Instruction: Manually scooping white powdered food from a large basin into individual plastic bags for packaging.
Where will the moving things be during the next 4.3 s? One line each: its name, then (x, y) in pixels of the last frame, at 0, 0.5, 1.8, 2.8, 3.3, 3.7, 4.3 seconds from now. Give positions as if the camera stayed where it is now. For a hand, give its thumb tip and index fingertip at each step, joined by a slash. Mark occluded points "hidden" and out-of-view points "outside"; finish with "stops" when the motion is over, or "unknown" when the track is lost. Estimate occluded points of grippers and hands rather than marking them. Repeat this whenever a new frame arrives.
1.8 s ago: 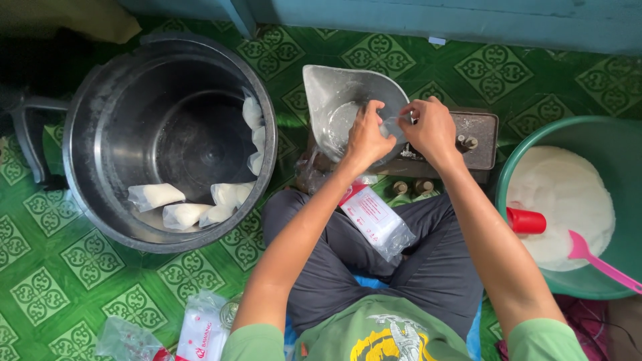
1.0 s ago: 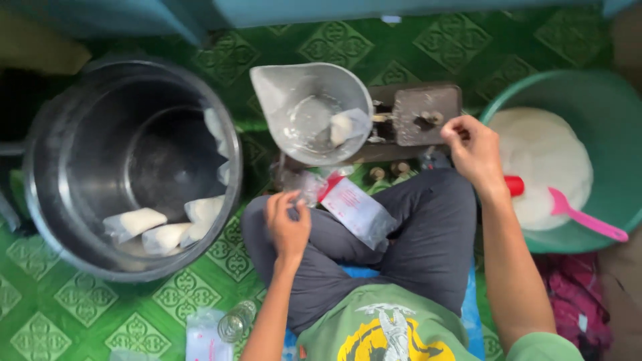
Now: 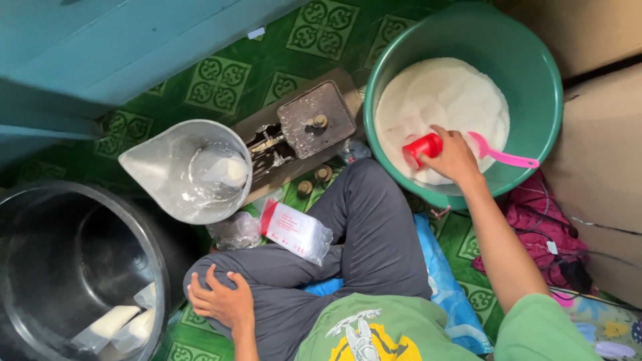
red plastic scoop cup: (422, 149) (439, 137) (308, 150) (189, 187) (186, 189) (186, 188) (207, 180)
left hand: (229, 276)/(214, 269) (228, 274)/(214, 268) (231, 290)/(212, 283) (227, 295)/(213, 288) stops
right hand: (422, 158)/(433, 127) (432, 150)/(445, 125) (331, 159)/(328, 115) (226, 201)/(191, 171) (225, 201)/(186, 175) (227, 200)/(187, 175) (230, 189)/(220, 144)

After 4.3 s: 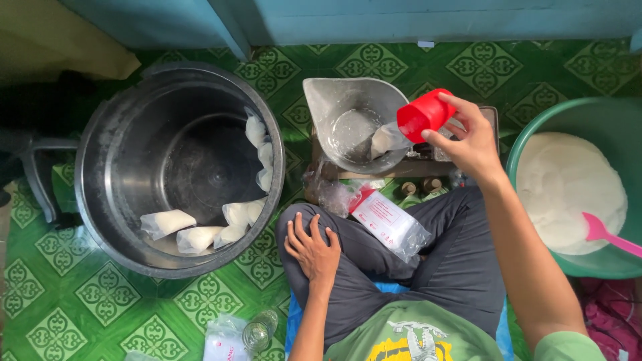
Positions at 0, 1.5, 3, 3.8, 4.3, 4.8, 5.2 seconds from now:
red plastic scoop cup: (425, 115) (538, 204) (547, 209) stops
small clear plastic bag of white powder: (387, 139) (387, 139) (385, 145) (386, 222) (385, 216) (392, 160) (401, 154)
left hand: (325, 229)/(318, 217) (321, 224)/(314, 212) (325, 236)/(314, 222) (392, 244)/(371, 204) (403, 255)/(368, 194) (396, 163)/(377, 148) (390, 146)/(383, 140)
right hand: (422, 135)/(442, 94) (532, 211)/(552, 198) (389, 129)/(389, 128) (393, 212)/(387, 195) (399, 208)/(386, 195) (405, 143)/(403, 139) (401, 140)/(399, 135)

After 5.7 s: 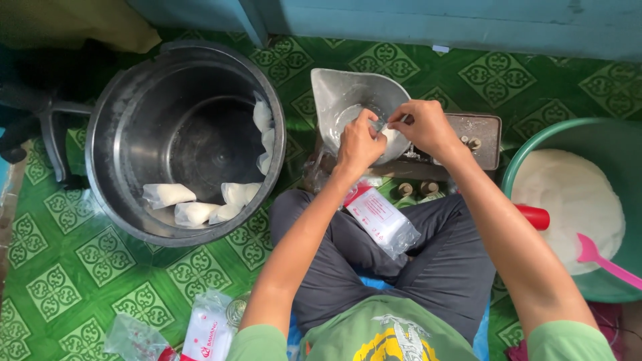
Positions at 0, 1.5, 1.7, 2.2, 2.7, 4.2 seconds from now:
red plastic scoop cup: (533, 217) (533, 217) (533, 217) (539, 209) (572, 208) (478, 96)
small clear plastic bag of white powder: (392, 139) (394, 122) stops
left hand: (380, 137)/(375, 123) (377, 131)/(369, 121) (372, 160)/(369, 153) (377, 248)/(372, 243) (389, 238)/(389, 230) (382, 228)/(380, 222)
right hand: (394, 125)/(392, 122) (437, 134)/(444, 126) (472, 156)/(478, 150) (533, 212)/(559, 208) (552, 215)/(580, 201) (482, 116)/(506, 77)

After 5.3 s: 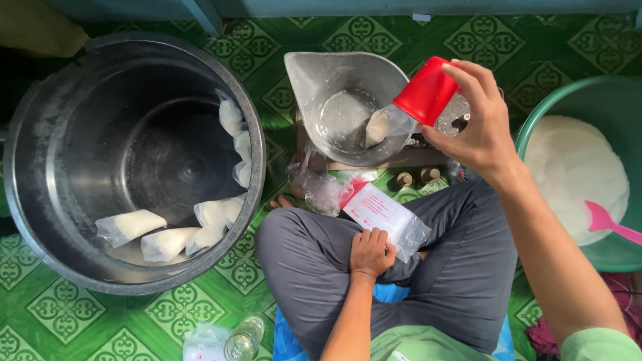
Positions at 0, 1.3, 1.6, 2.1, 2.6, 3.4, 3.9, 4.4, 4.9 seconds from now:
red plastic scoop cup: (428, 91) (500, 110) (582, 152) (579, 187) (570, 187) (621, 160) (520, 101) (444, 91) (430, 88)
right hand: (428, 128)/(445, 67) (506, 132)/(528, 92) (575, 169)/(612, 148) (552, 193)/(593, 190) (552, 196)/(577, 192) (618, 174)/(628, 159) (516, 125)/(536, 88) (442, 122)/(467, 68) (429, 125)/(457, 61)

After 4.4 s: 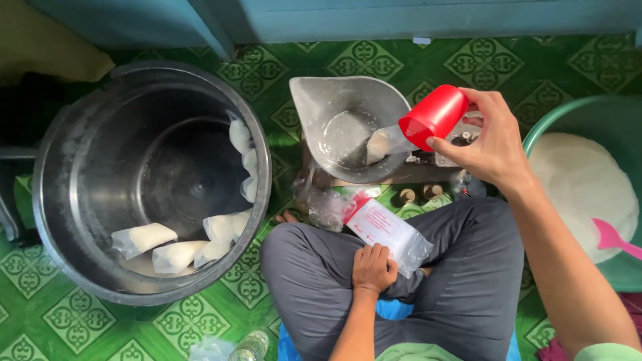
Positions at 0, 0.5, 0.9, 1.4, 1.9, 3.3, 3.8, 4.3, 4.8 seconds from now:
red plastic scoop cup: (433, 116) (423, 114) (422, 115) (424, 118) (416, 117) (573, 172) (586, 207) (564, 183) (562, 197)
right hand: (435, 144)/(458, 94) (423, 146)/(447, 88) (416, 147)/(448, 91) (420, 148)/(453, 93) (412, 151)/(440, 90) (582, 188)/(601, 169) (562, 222)/(616, 205) (540, 191)/(588, 185) (564, 205)/(585, 203)

